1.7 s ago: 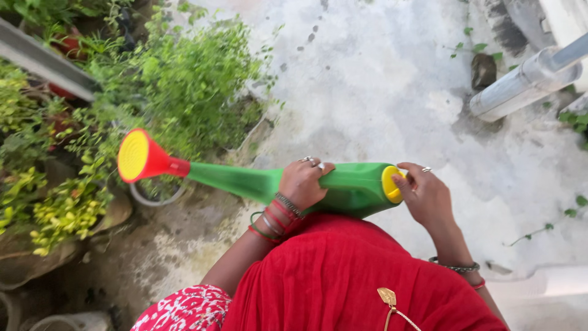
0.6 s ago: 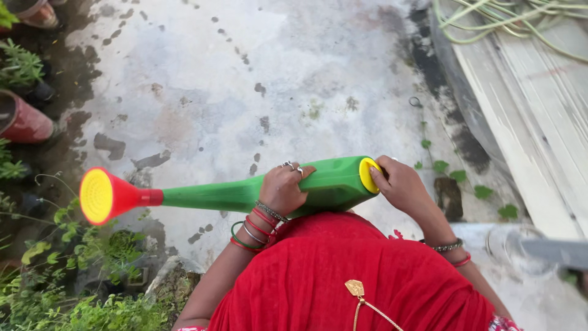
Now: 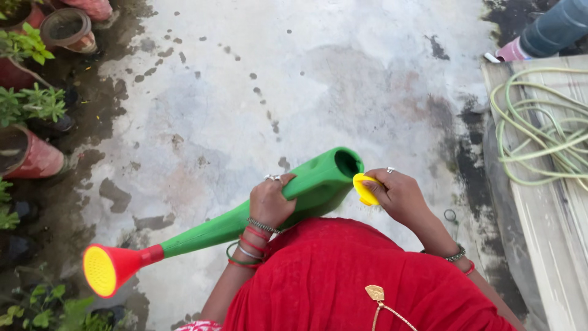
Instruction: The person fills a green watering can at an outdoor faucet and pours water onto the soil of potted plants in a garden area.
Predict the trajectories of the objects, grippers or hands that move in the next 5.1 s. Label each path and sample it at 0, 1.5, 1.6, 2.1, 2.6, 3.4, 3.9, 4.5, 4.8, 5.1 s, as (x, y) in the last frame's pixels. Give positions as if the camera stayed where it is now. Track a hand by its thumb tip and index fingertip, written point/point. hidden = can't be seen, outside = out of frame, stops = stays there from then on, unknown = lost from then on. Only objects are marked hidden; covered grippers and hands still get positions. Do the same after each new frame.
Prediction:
green watering can: (243, 219) outside outside outside outside outside outside outside outside outside
yellow watering can cap: (366, 188) outside outside outside outside outside outside outside outside outside
left hand: (292, 192)/(294, 177) outside outside outside outside outside outside outside outside outside
right hand: (367, 183)/(367, 177) outside outside outside outside outside outside outside outside outside

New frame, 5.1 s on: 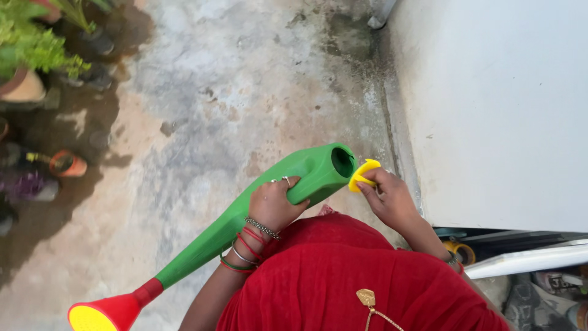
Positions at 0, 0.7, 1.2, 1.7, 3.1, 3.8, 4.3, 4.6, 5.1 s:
green watering can: (242, 213) outside outside outside outside outside outside stops
yellow watering can cap: (364, 176) outside outside outside outside outside outside stops
left hand: (307, 201)/(299, 181) outside outside outside outside outside outside stops
right hand: (361, 186)/(365, 180) outside outside outside outside outside outside outside outside

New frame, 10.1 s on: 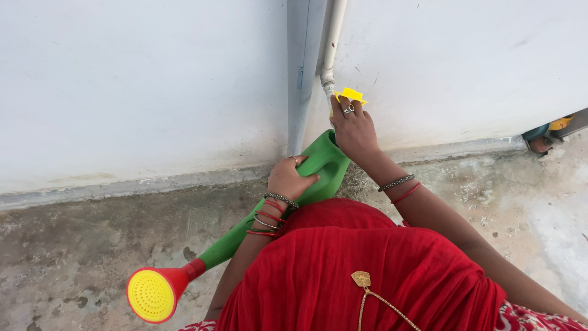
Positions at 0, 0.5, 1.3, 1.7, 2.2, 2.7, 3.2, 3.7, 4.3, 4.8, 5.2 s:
green watering can: (267, 207) (264, 205) (266, 207) (271, 209) (286, 215) (292, 222) (282, 215) (271, 209) (266, 209) stops
left hand: (318, 177)/(308, 160) (315, 179)/(307, 160) (317, 179)/(308, 161) (322, 179)/(311, 161) (332, 177)/(318, 161) (335, 182)/(321, 167) (326, 179)/(314, 163) (317, 178)/(309, 159) (316, 178)/(307, 161) (315, 175)/(305, 156) (315, 174)/(306, 155)

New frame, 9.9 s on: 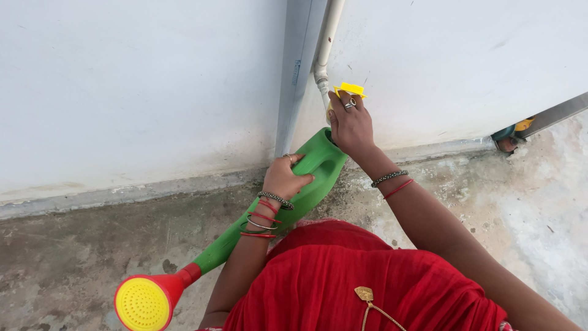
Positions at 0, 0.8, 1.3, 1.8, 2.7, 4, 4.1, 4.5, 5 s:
green watering can: (260, 209) (263, 210) (267, 216) (276, 220) (273, 223) (279, 228) stops
yellow watering can cap: (349, 90) (350, 90) (351, 89) (329, 143) (304, 142) (335, 80) (331, 82) stops
left hand: (312, 177)/(304, 158) (317, 177)/(306, 159) (315, 178)/(305, 161) (321, 177)/(309, 160) (304, 185)/(295, 173) (304, 188)/(294, 170) stops
right hand: (332, 112)/(331, 92) (331, 113)/(331, 92) (330, 117)/(333, 90) (327, 172)/(317, 148) (310, 167)/(302, 162) (330, 102)/(323, 102) (326, 105)/(320, 104) stops

